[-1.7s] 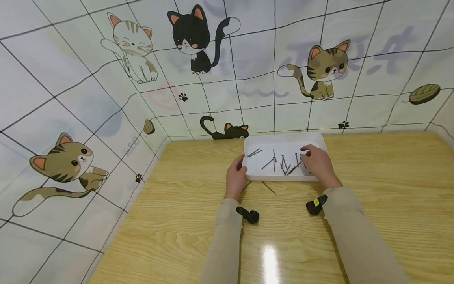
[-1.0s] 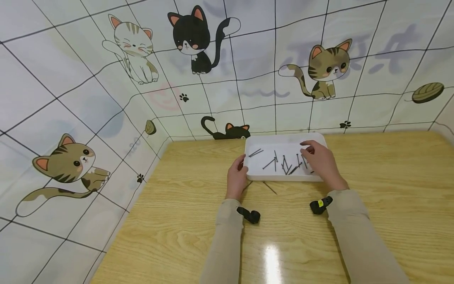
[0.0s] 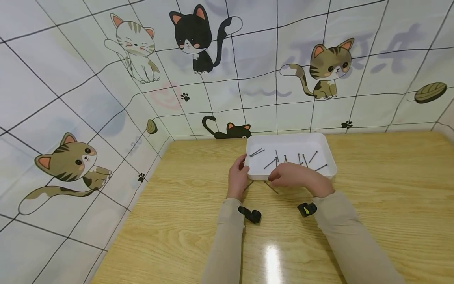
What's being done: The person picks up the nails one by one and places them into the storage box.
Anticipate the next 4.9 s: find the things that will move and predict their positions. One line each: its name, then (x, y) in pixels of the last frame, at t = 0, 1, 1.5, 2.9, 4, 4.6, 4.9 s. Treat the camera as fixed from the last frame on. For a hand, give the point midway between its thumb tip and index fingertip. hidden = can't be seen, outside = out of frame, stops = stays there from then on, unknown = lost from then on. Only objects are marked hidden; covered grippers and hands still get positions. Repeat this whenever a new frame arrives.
gray metal nail: (272, 188) hidden hidden (276, 162) (302, 147) (297, 151) (296, 153)
right hand: (273, 183) (265, 189) (263, 192) (276, 162) (300, 145) (297, 152) (297, 154)

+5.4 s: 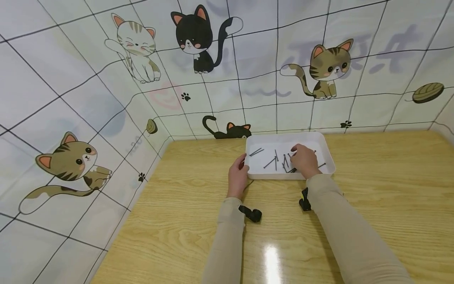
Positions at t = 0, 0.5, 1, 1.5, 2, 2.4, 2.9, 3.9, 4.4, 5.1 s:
gray metal nail: (250, 183) (250, 183) (250, 183) (250, 183) (250, 183) (250, 183) hidden hidden (255, 186) (264, 168)
right hand: (296, 154) (296, 145) (298, 144) (295, 143) (264, 164) (251, 183) (250, 190) (258, 196) (259, 190) (265, 170)

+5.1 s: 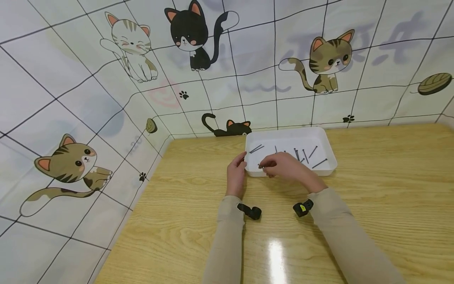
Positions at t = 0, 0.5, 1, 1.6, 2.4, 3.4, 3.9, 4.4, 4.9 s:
gray metal nail: (263, 166) (284, 148) (301, 142) (309, 141) (303, 148) (300, 155) stops
right hand: (265, 168) (285, 148) (302, 141) (309, 140) (308, 145) (306, 154) stops

